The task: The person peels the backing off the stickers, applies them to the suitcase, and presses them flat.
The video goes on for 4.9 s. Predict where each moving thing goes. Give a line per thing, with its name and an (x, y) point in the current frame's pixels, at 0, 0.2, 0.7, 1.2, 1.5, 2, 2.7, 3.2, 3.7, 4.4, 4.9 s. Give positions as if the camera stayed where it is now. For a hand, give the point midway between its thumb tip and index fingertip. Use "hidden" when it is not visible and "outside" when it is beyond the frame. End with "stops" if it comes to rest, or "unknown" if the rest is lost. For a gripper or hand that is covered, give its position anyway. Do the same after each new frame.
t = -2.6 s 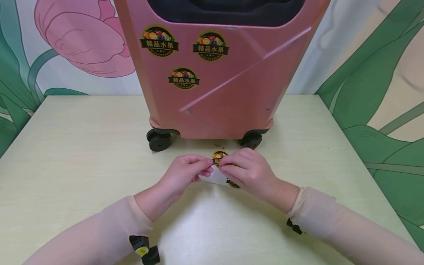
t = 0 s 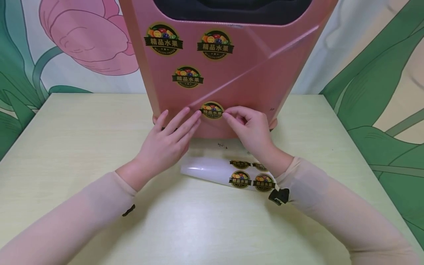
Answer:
left hand: (197, 131) (196, 130) (196, 128) (194, 128) (194, 128) (194, 129) (198, 128) (203, 127) (208, 125) (207, 137) (210, 126)
right hand: (223, 117) (223, 117) (222, 117) (223, 117) (223, 117) (231, 107) (229, 42) stops

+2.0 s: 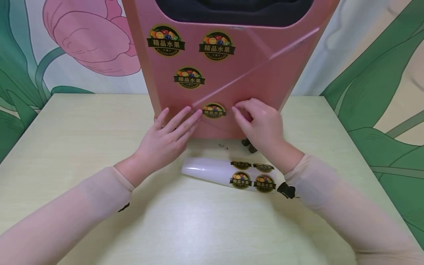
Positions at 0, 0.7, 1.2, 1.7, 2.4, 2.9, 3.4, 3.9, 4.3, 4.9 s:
left hand: (195, 130) (199, 128) (204, 127) (209, 125) (208, 138) (211, 127) (216, 123) (219, 128) (217, 132) (207, 126)
right hand: (232, 108) (230, 43) stops

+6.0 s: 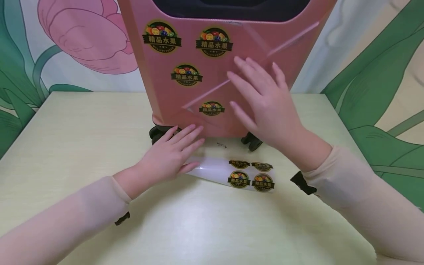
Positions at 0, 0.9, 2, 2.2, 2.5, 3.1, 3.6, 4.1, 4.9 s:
white sticker backing sheet: (226, 172) (226, 172) (223, 170) (221, 169) (217, 168) (207, 165) (199, 167) (195, 169) (199, 165)
round black and gold fruit sticker: (239, 180) (239, 180) (237, 177) (235, 174) (232, 172) (225, 168) (219, 169) (218, 169) (223, 166)
left hand: (201, 150) (201, 161) (210, 177) (213, 178) (215, 177) (220, 174) (219, 173) (221, 172) (218, 174)
right hand: (229, 90) (241, 150) (238, 170) (236, 170) (234, 169) (229, 166) (223, 175) (222, 173) (227, 162)

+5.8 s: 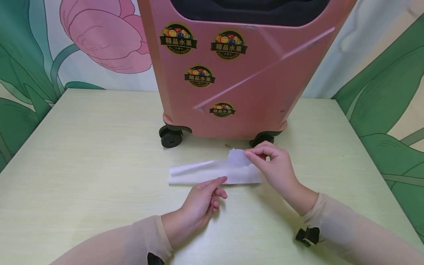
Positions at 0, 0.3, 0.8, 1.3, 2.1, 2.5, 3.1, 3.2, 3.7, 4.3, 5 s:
round black and gold fruit sticker: (238, 158) (235, 160) (231, 166) (234, 164) (231, 158) (233, 156) (239, 142) (241, 139) (258, 113) (263, 92) hidden
left hand: (226, 176) (226, 171) (224, 165) (222, 168) (219, 162) (222, 158) (226, 146) (228, 143) (224, 132) (235, 121) unknown
right hand: (242, 153) (241, 157) (236, 168) (235, 172) (241, 158) (243, 157) (249, 146) (251, 144) (267, 122) (272, 102) unknown

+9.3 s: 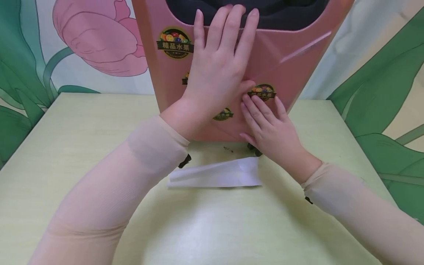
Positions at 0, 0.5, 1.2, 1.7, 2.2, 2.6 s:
right hand: (242, 119) (253, 115) (249, 108) (250, 107) (255, 115) (256, 132)

